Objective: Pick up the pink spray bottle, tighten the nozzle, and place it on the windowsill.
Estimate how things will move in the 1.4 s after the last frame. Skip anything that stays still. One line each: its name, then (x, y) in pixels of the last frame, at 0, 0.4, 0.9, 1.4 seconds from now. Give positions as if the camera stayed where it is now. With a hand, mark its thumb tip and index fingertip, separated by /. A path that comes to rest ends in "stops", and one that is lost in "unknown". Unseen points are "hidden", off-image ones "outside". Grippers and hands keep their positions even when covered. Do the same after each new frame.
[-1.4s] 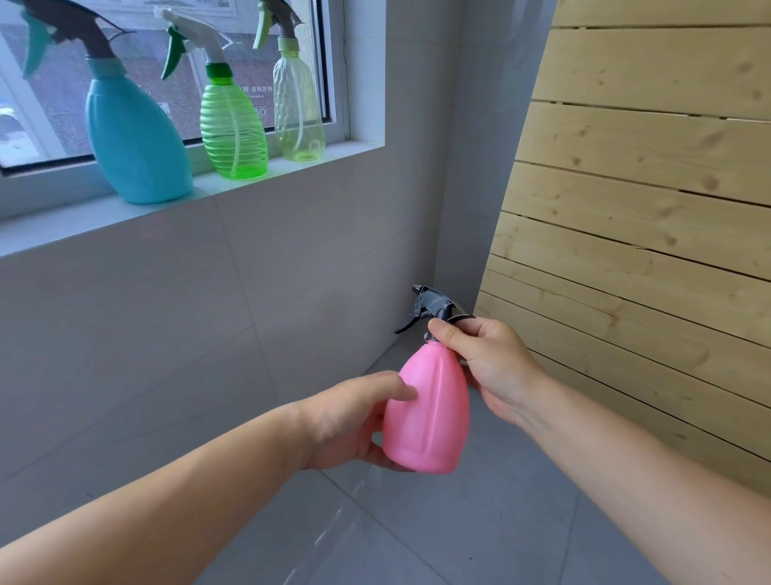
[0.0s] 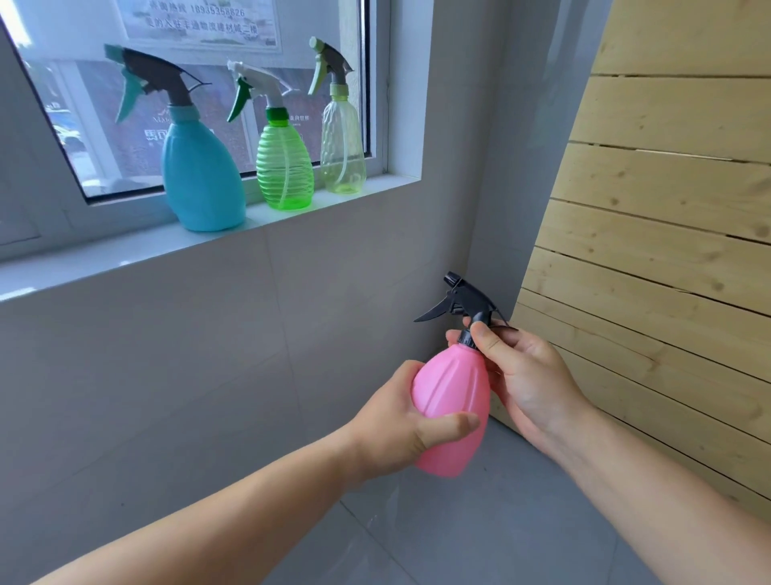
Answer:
pink spray bottle with black nozzle: (455, 386) (332, 282) (76, 174) (63, 168)
left hand: (476, 418)/(443, 377) (320, 284)/(317, 264) (72, 189)/(55, 161) (64, 189)/(62, 166)
right hand: (475, 326)/(462, 329) (358, 319)/(354, 275) (109, 206)/(121, 163) (95, 209)/(112, 164)

